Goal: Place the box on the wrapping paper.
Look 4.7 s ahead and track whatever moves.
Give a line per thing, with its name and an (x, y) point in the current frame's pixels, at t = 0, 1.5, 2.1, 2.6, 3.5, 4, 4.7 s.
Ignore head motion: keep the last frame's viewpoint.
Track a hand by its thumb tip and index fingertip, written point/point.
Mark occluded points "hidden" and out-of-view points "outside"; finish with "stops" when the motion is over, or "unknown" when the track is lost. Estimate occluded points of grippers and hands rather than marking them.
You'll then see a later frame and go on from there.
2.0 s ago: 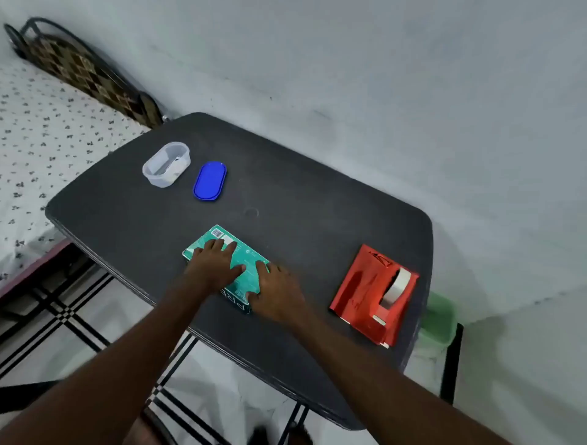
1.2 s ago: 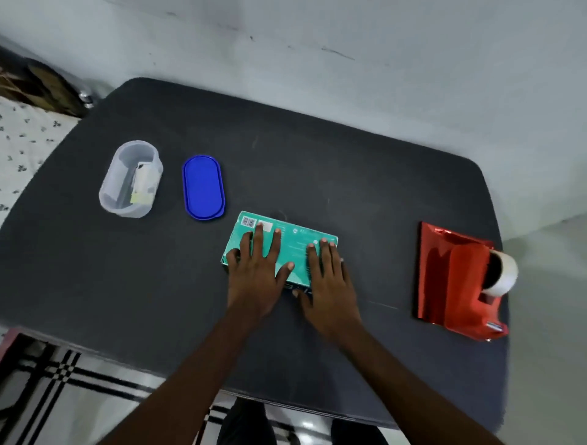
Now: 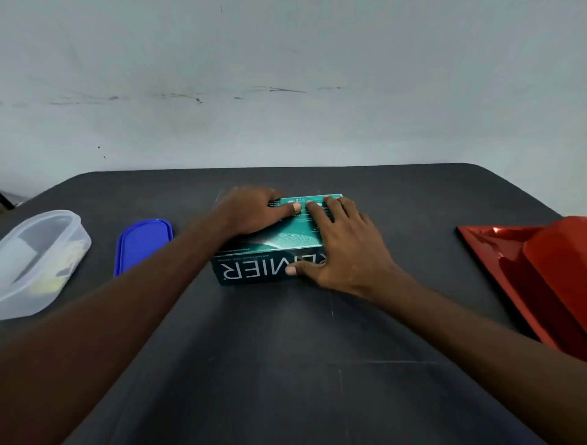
green Premier tissue box: (280, 240) (52, 381) (30, 374) stops
red and silver foil wrapping paper: (509, 271) (509, 271) (509, 271) (509, 271) (510, 294) (392, 303) (337, 328)
red tape dispenser: (564, 271) (564, 271) (564, 271) (582, 284) outside (515, 303) (450, 322)
left hand: (302, 202)/(277, 211) outside (252, 304)/(241, 311) (540, 295)/(496, 295) (501, 277)/(475, 284) (333, 295)/(329, 314) (292, 311)/(276, 309)
right hand: (284, 264)/(313, 203) outside/(38, 369) (291, 314)/(303, 284) outside outside (543, 366)/outside (448, 371)/(518, 354)

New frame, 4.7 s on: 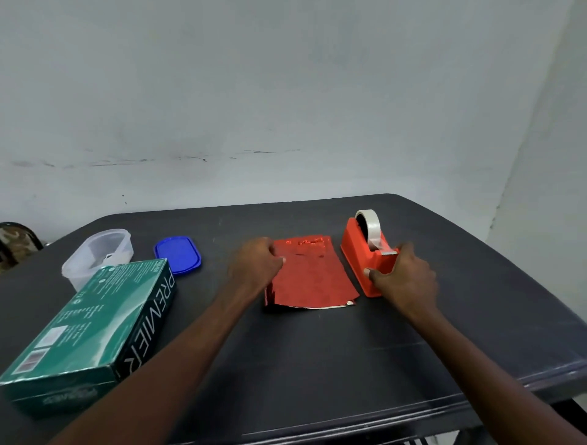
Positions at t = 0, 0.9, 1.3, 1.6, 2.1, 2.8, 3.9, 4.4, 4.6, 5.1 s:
red and silver foil wrapping paper: (310, 273) (296, 259) (273, 261) (288, 269) (289, 301) (285, 244) (279, 241) (282, 260) (283, 262) (282, 271)
left hand: (283, 259)/(274, 260) (267, 253)/(263, 255) (212, 212)/(217, 198) (265, 265)/(258, 240) (275, 266)/(273, 229) (230, 262)/(236, 263) (247, 243)/(244, 228) (243, 248)/(238, 257) (251, 271)/(240, 257) (240, 259)/(237, 268)
right hand: (365, 269)/(395, 256) (289, 283)/(307, 271) (297, 267)/(296, 265) (300, 263)/(296, 249) (288, 262)/(284, 255) (301, 249)/(314, 221) (266, 281)/(270, 280) (263, 299)/(272, 286) (266, 304)/(263, 308) (280, 298)/(269, 293)

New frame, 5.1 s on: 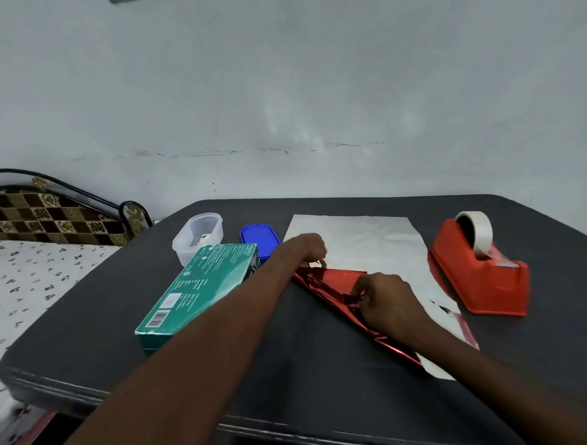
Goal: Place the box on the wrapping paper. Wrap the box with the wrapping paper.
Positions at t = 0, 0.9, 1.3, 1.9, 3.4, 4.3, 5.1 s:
green Premier tissue box: (198, 290) (198, 290) (198, 290) (198, 290) (195, 309) (354, 226) (352, 242)
red and silver foil wrapping paper: (367, 271) (355, 293) (352, 291) (355, 290) (365, 310) stops
left hand: (320, 253)/(316, 261) (336, 277)/(320, 256) (342, 266)/(322, 244) (348, 275)/(325, 250) (253, 281)/(216, 254) (335, 239)/(284, 213) (316, 279)/(295, 233)
right hand: (365, 298)/(353, 291) (360, 277)/(367, 260) (369, 276)/(374, 265) (368, 275)/(378, 255) (263, 251)/(271, 259) (404, 209)/(400, 224) (401, 232)/(404, 243)

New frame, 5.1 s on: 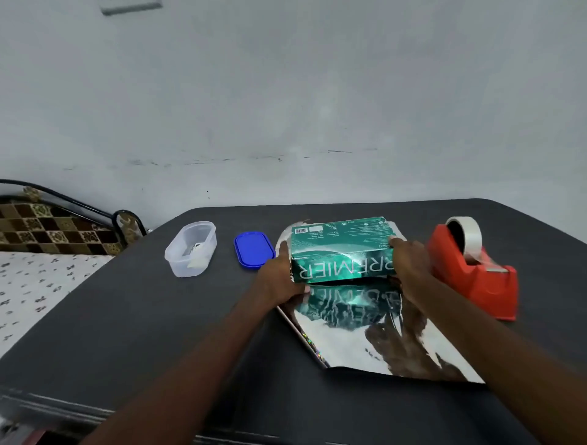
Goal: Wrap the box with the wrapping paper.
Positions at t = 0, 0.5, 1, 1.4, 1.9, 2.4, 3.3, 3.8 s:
red and silver foil wrapping paper: (367, 317) (367, 317) (367, 317) (339, 328) (338, 324) (351, 326) (351, 326) (344, 330)
left hand: (308, 287)/(287, 240) (293, 267)/(286, 255) (302, 265)/(286, 248) (276, 273)/(259, 277) (258, 291)/(246, 274) (305, 278)/(281, 236) (302, 275)/(289, 258) (277, 281)/(270, 283)
right hand: (393, 237)/(395, 248) (383, 239)/(391, 252) (351, 248)/(377, 224) (343, 271)/(353, 236) (351, 277)/(356, 238) (360, 282)/(388, 238) (344, 282)/(366, 228) (331, 289)/(338, 248)

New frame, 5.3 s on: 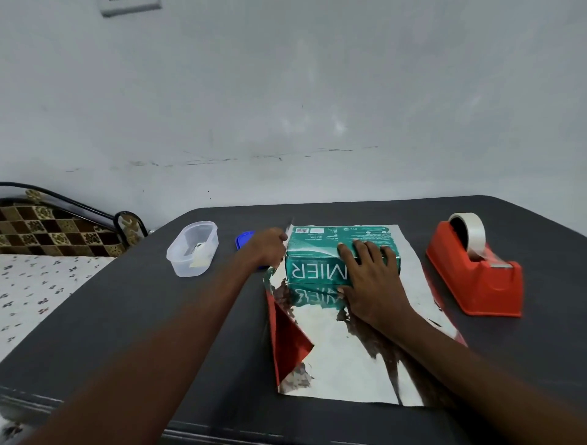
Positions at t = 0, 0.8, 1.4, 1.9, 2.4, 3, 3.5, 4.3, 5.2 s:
green Premier tissue box: (338, 255) (338, 258) (339, 254) (342, 239) (341, 246) (344, 256) (339, 253) (333, 258) (347, 259)
red and silver foil wrapping paper: (349, 326) (343, 325) (342, 320) (358, 287) (349, 291) (356, 294) (356, 305) (354, 300) (359, 295)
left hand: (277, 253)/(285, 243) (301, 221)/(294, 221) (293, 224)/(287, 228) (287, 227)/(290, 220) (320, 214)/(307, 226) (325, 255)/(319, 228) (322, 264)/(321, 233) (321, 262)/(317, 237) (326, 244)/(330, 237)
right hand: (338, 291)/(344, 248) (333, 288)/(343, 249) (334, 287)/(343, 248) (380, 268)/(364, 223) (337, 270)/(349, 258) (335, 295)/(347, 254) (353, 260)/(363, 229) (360, 274)/(355, 252) (368, 270)/(363, 251)

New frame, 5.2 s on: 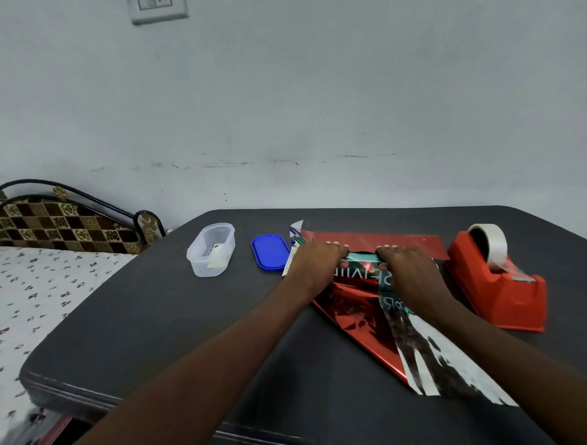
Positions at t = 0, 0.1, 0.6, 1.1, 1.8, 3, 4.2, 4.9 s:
green Premier tissue box: (362, 266) (362, 267) (362, 273) (363, 283) (360, 278) (348, 284) (353, 283) (356, 281)
red and silver foil wrapping paper: (378, 303) (376, 303) (373, 301) (370, 304) (369, 299) (368, 314) stops
left hand: (342, 251)/(346, 244) (344, 254)/(346, 246) (345, 277)/(338, 274) (338, 275)/(339, 271) (323, 278)/(327, 276) (293, 290)/(284, 313) (313, 270)/(319, 267) (311, 266)/(318, 267)
right hand: (383, 277)/(379, 258) (387, 278)/(380, 263) (399, 288)/(389, 273) (397, 283)/(390, 269) (386, 268)/(391, 274) (391, 272)/(391, 275) (392, 273)/(392, 271) (394, 269)/(396, 268)

